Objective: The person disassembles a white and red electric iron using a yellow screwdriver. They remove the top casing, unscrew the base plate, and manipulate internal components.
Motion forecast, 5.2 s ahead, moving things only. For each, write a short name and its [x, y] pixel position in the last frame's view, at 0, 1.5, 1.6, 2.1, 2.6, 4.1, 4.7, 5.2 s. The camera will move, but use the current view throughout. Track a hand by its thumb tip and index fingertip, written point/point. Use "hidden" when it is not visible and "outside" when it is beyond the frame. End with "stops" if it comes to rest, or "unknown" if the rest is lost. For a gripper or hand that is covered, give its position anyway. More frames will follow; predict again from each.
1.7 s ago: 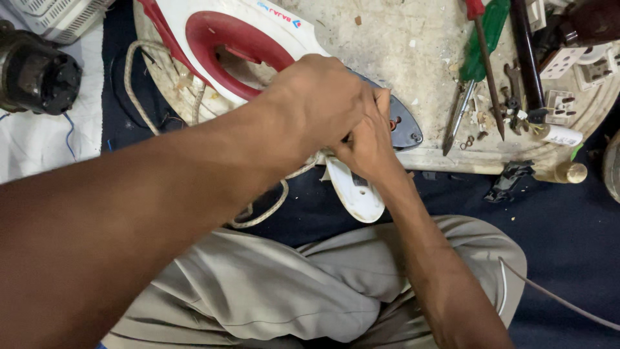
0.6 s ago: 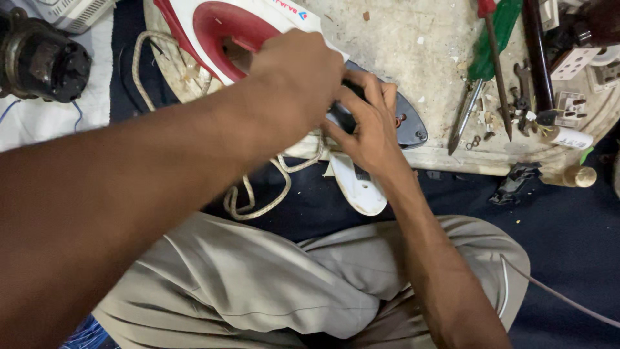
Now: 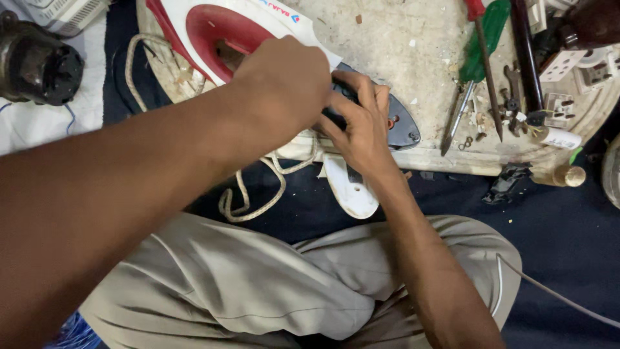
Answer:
dark grey iron base plate: [378, 114] [383, 116] [383, 115] [386, 114] [372, 108] [347, 110] stops
yellow screwdriver: hidden hidden hidden hidden hidden [272, 102] [271, 96] [264, 85]
left hand: [309, 110]/[307, 95] [313, 113]/[321, 96] [308, 109]/[312, 90] [322, 125]/[324, 120] [306, 113]/[297, 95] [286, 109]/[276, 95] [286, 105]/[280, 89] [290, 96]/[280, 77]
right hand: [315, 120]/[318, 99] [320, 123]/[324, 101] [319, 121]/[321, 94] [319, 128]/[326, 95] [314, 124]/[316, 103] [317, 143]/[339, 70] [320, 145]/[341, 76] [319, 141]/[339, 77]

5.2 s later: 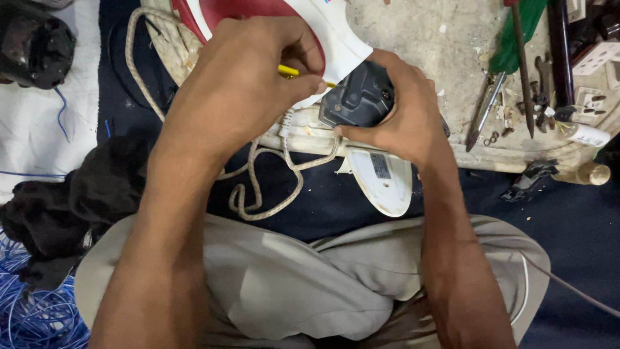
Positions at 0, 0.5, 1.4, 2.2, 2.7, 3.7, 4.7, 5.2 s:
white and red iron casing: [276, 10] [276, 10] [333, 42] [285, 24] outside stops
dark grey iron base plate: [371, 99] [373, 101] [389, 84] [399, 80] [405, 84] [411, 78] [420, 84] [418, 83]
yellow screwdriver: [294, 73] [296, 74] [288, 57] [331, 46] [349, 69] [351, 71] [355, 79] [347, 69]
left hand: [322, 86]/[311, 64] [329, 81]/[312, 61] [325, 54]/[315, 51] [349, 83]/[345, 39] [356, 104]/[361, 54] [361, 87]/[367, 39] [361, 88]/[375, 35] [361, 96]/[368, 46]
right hand: [343, 133]/[368, 62] [351, 131]/[374, 58] [371, 106]/[384, 58] [374, 94]/[386, 47] [377, 103]/[385, 52] [383, 117]/[395, 45] [376, 94]/[386, 50] [379, 101]/[383, 55]

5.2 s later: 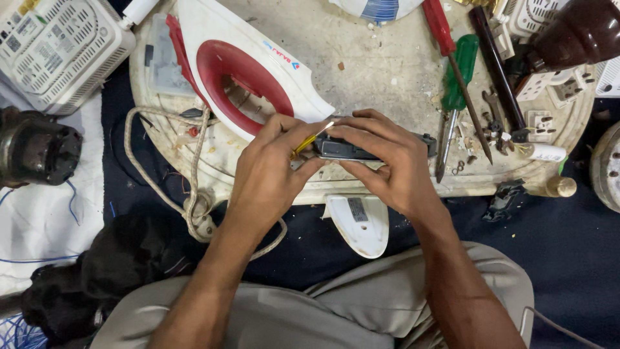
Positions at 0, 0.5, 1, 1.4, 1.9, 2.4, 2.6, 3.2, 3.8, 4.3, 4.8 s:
white and red iron casing: [250, 78] [250, 78] [250, 78] [250, 78] [250, 78] [250, 78] [252, 92] [241, 96] [243, 89] stops
dark grey iron base plate: [368, 147] [369, 150] [369, 146] [376, 149] [371, 137] [380, 145] [381, 140] [369, 130] [365, 133] [364, 127] [365, 127]
yellow screwdriver: [308, 142] [315, 150] [307, 158] [314, 160] [318, 160] [331, 179] [341, 183] [325, 184] [320, 152] stops
left hand: [323, 162]/[322, 123] [326, 162]/[326, 132] [323, 163]/[315, 139] [320, 176]/[315, 145] [328, 170]/[324, 136] [333, 190]/[340, 149] [328, 179]/[341, 146] [313, 178]/[319, 145] [316, 156]/[314, 144] stops
right hand: [340, 163]/[335, 129] [338, 164]/[336, 129] [341, 168]/[333, 132] [339, 175]/[333, 144] [349, 167]/[378, 159] [359, 145]/[351, 146] [362, 147]/[355, 141] [341, 141]/[335, 135] [335, 166]/[325, 177] [325, 159]/[327, 128] [325, 163]/[330, 124]

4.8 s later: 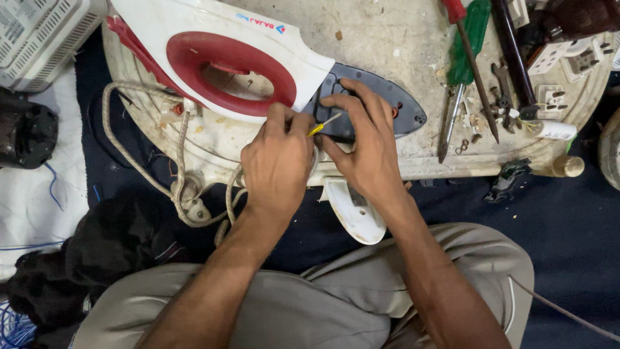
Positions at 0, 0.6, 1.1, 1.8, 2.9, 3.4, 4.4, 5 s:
dark grey iron base plate: [366, 105] [367, 105] [366, 105] [363, 104] [359, 108] [359, 118] [355, 123] [357, 124]
yellow screwdriver: [319, 128] [323, 131] [327, 131] [324, 126] [297, 123] [319, 129] [323, 134] [320, 112]
left hand: [310, 134]/[306, 124] [308, 131]/[303, 124] [303, 136]/[301, 128] [302, 132]/[301, 122] [293, 132]/[299, 116] [299, 136]/[298, 127] [313, 138]/[305, 115] [322, 122]/[316, 102]
right hand: [323, 144]/[328, 101] [325, 144]/[327, 102] [326, 144]/[328, 101] [324, 145]/[329, 101] [325, 145]/[329, 107] [319, 154]/[329, 86] [323, 155]/[327, 94] [325, 148]/[328, 97]

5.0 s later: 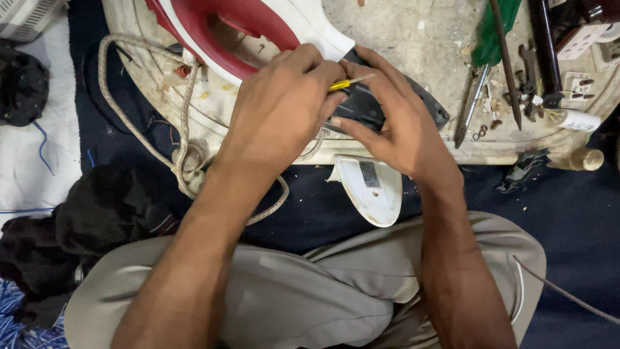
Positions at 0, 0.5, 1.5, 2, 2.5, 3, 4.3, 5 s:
yellow screwdriver: [340, 85] [348, 93] [295, 59] [301, 55] [306, 57] [312, 63] [295, 53] [296, 61]
small metal screw: hidden hidden [334, 94] [344, 89] [349, 86] [351, 84] [341, 90] hidden
left hand: [341, 98]/[337, 74] [333, 93]/[327, 69] [334, 82]/[337, 76] [340, 85]/[340, 73] [341, 79]/[343, 68] [344, 84]/[351, 70] [340, 86]/[334, 88] [320, 91]/[313, 93]
right hand: [341, 127]/[348, 69] [340, 134]/[350, 68] [341, 133]/[347, 72] [346, 104]/[347, 85] [349, 99]/[352, 80] [350, 95]/[356, 77] [347, 97]/[346, 86] [342, 110]/[342, 85]

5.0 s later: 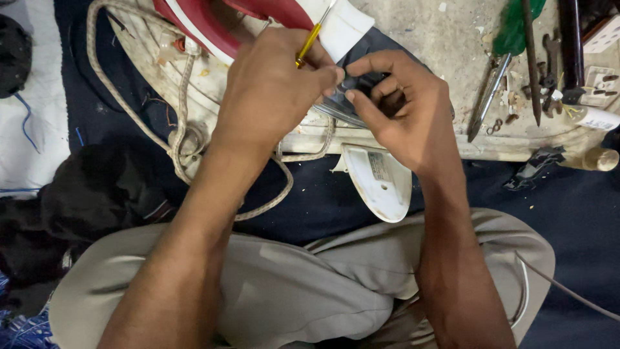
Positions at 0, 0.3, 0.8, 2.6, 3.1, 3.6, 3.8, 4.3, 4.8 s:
dark grey iron base plate: [376, 82] [373, 83] [376, 82] [372, 97] [374, 91] [380, 87] [381, 94] [383, 91] [386, 85]
yellow screwdriver: [310, 41] [310, 36] [336, 49] hidden hidden hidden [360, 55] [350, 67] [331, 52]
right hand: [354, 98]/[357, 70] [344, 112]/[352, 65] [344, 111]/[368, 46] [355, 108]/[360, 87] [364, 99]/[375, 77] [368, 97]/[379, 65] [360, 96]/[380, 61] [360, 94]/[369, 63] [368, 93]/[371, 60]

